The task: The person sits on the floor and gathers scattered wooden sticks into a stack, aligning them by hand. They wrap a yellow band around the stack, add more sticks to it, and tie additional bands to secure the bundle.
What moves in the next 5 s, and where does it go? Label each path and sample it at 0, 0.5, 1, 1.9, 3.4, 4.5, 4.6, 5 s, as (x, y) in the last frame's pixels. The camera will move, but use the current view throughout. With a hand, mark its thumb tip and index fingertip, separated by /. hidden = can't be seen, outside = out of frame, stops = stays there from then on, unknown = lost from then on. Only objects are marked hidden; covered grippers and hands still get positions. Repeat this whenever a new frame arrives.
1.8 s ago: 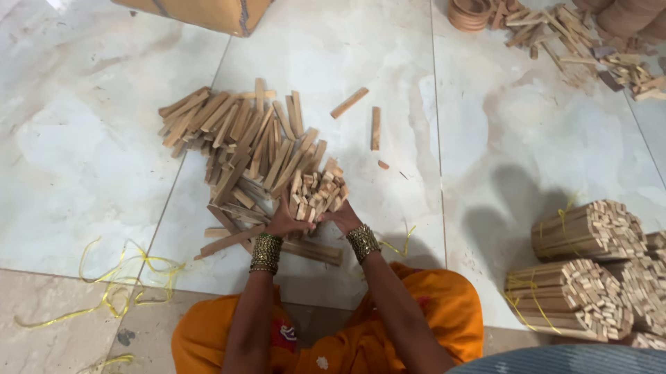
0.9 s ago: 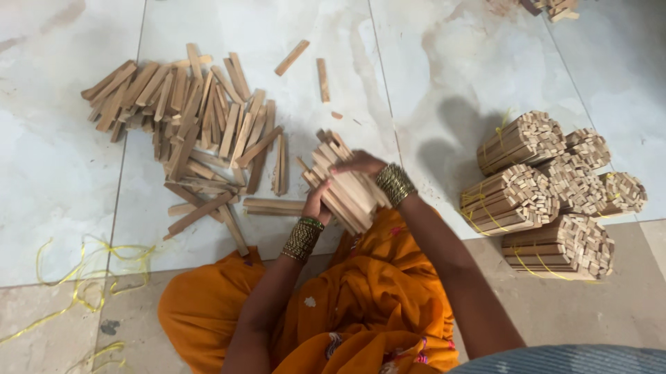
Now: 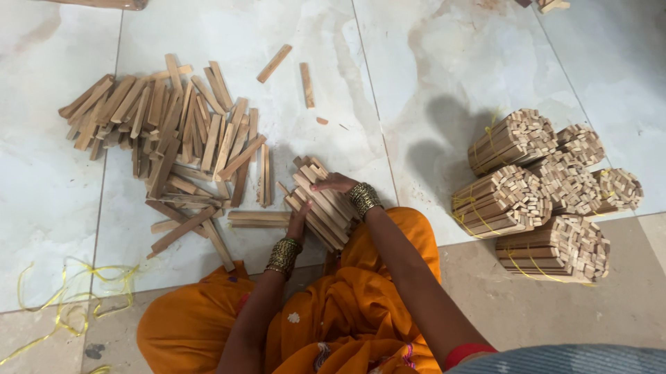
bundle of wooden sticks: (322, 204) (305, 213) (309, 216) (315, 216) (315, 216) (323, 201) (323, 199) (320, 191)
left hand: (312, 195)/(310, 189) (301, 202)/(271, 200) (301, 205)/(272, 204) (283, 225)/(265, 230) (279, 243)/(271, 229) (319, 184)/(323, 185) (319, 183)/(322, 185) (315, 172)/(317, 175)
right hand: (304, 189)/(309, 190) (292, 192)/(315, 175) (314, 187)/(320, 181) (350, 165)/(349, 174) (332, 166)/(330, 176) (328, 163)/(323, 161) stops

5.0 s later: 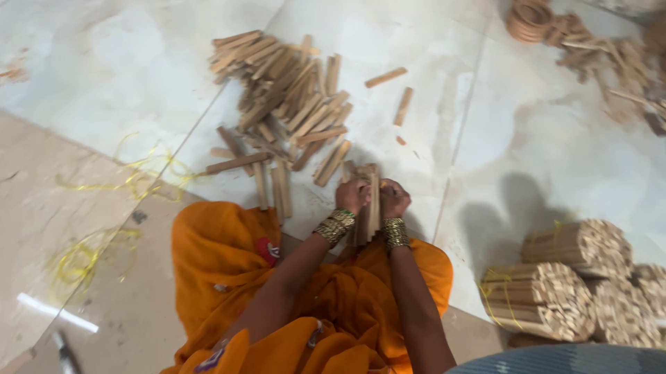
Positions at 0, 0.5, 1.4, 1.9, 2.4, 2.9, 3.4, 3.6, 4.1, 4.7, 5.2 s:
bundle of wooden sticks: (366, 203) (362, 191) (337, 215) (340, 213) (349, 203) (352, 197) (349, 200) (349, 202) (340, 200) (341, 199) (337, 195)
yellow band: (377, 185) (366, 169) hidden hidden (340, 201) (341, 196) (341, 193) (337, 198) (338, 197) (339, 196) (344, 198)
long pale wooden stick: hidden hidden (349, 230) (347, 231) (364, 207) (417, 207) (408, 189) stops
left hand: (372, 181)/(372, 185) (365, 169)/(364, 171) (340, 214)/(339, 211) (350, 194)/(347, 194) (352, 178)/(349, 179) (350, 164)/(349, 170) (348, 171)/(347, 176) (343, 178)/(343, 183) (343, 181)/(334, 181) (348, 182)/(341, 182) (344, 167)/(351, 160)
right hand: (385, 180)/(379, 177) (378, 164)/(375, 163) (344, 185)/(342, 182) (350, 190)/(346, 185) (340, 220)/(357, 201) (432, 194)/(432, 198) (382, 185)/(388, 181) (374, 187)/(380, 180) (334, 196)/(342, 187) (341, 196)/(345, 194) (342, 188)/(343, 191)

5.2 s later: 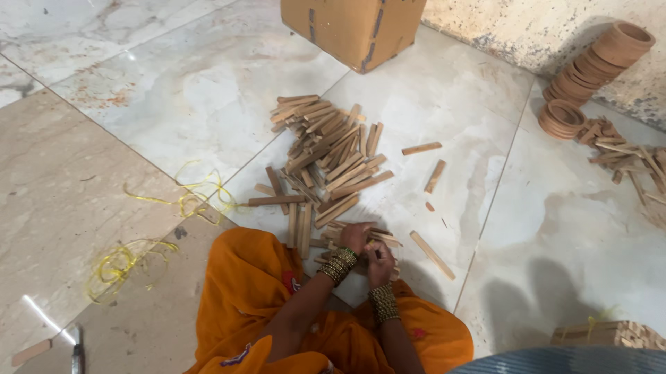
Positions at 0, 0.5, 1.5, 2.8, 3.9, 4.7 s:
bundle of wooden sticks: (360, 249) (357, 266) (359, 264) (373, 269) (354, 272) (354, 277)
yellow band: (366, 253) (371, 256) (364, 251) (376, 279) hidden (363, 268)
yellow band: (194, 206) (194, 206) (194, 206) (196, 221) hidden hidden
left hand: (372, 223)/(379, 217) (381, 244)/(392, 235) (361, 244)/(364, 236) (219, 232)/(219, 230) (388, 241)/(384, 233) (368, 249)/(367, 246)
right hand: (366, 242)/(367, 245) (371, 255)/(369, 255) (369, 242)/(372, 242) (385, 249)/(389, 249) (368, 254)/(371, 253) (367, 259)/(367, 259)

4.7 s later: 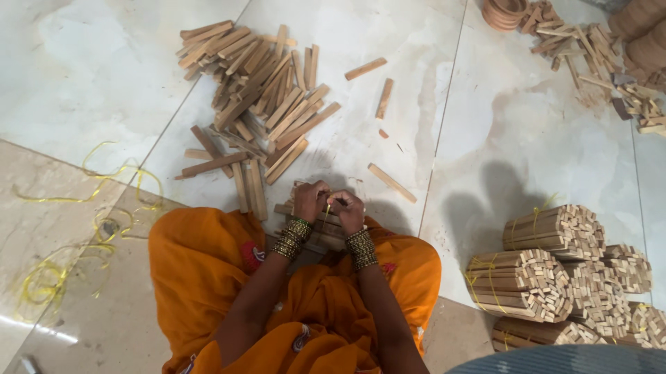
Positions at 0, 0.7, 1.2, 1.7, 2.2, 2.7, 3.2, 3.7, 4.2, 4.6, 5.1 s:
yellow band: (328, 210) (324, 214) (325, 223) (319, 224) (322, 214) (323, 212) (318, 214) (319, 212) (320, 209) hidden hidden
dark brown wooden stick: hidden hidden (341, 193) (369, 195) stops
left hand: (329, 190)/(328, 187) (321, 189)/(320, 186) (305, 177)/(304, 178) (308, 187)/(309, 186) (319, 203)/(317, 199) (314, 201)/(314, 199) (304, 185)/(311, 191) (320, 214)/(319, 211) (321, 208)/(320, 211) (317, 217)/(315, 214) (323, 221)/(325, 213)
right hand: (331, 200)/(330, 199) (322, 203)/(327, 201) (330, 200)/(330, 192) (328, 197)/(331, 193) (321, 192)/(321, 193) (324, 196)/(326, 197) (316, 197)/(319, 199) (316, 212)/(318, 212) (321, 202)/(322, 202) (314, 201)/(314, 200) (315, 202)/(314, 200)

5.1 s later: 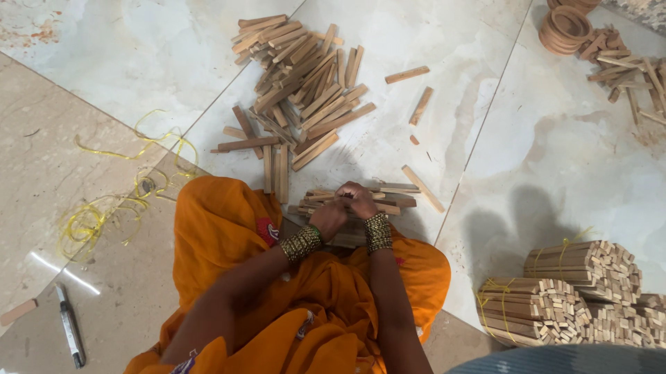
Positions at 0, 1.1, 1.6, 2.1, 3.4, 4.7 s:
dark brown wooden stick: (392, 202) (392, 202) (392, 202) (392, 202) (388, 198) (409, 228)
left hand: (341, 217)/(344, 211) (338, 205)/(337, 204) (341, 199)/(337, 203) (339, 199)/(339, 200) (335, 200)/(334, 202) (338, 208)/(338, 208)
right hand: (336, 197)/(336, 195) (341, 210)/(343, 204) (344, 203)/(352, 202) (344, 202)/(346, 201) (355, 214)/(355, 210) (391, 229)/(392, 220)

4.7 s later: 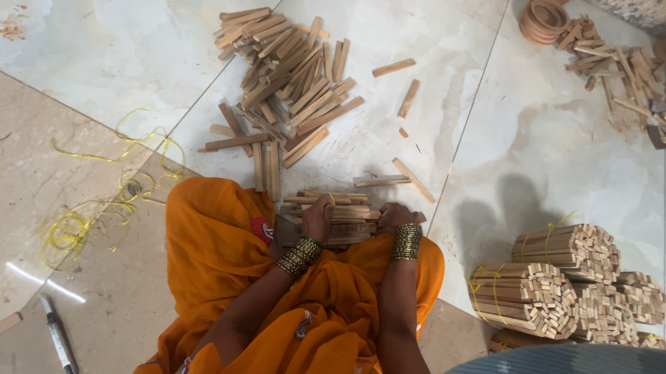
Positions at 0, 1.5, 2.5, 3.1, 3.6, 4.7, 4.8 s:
bundle of wooden sticks: (331, 218) (336, 198) (340, 198) (333, 205) stops
left hand: (330, 203)/(330, 203) (342, 178)/(345, 180) (333, 189)/(332, 191) (316, 171)/(301, 161) (327, 186)/(327, 168) (339, 188)/(337, 186) (340, 188)/(338, 186)
right hand: (382, 222)/(383, 212) (343, 197)/(343, 199) (345, 189)/(343, 187) (338, 193)/(339, 190) (337, 192)/(337, 192) (340, 187)/(340, 185) (342, 185)/(341, 184)

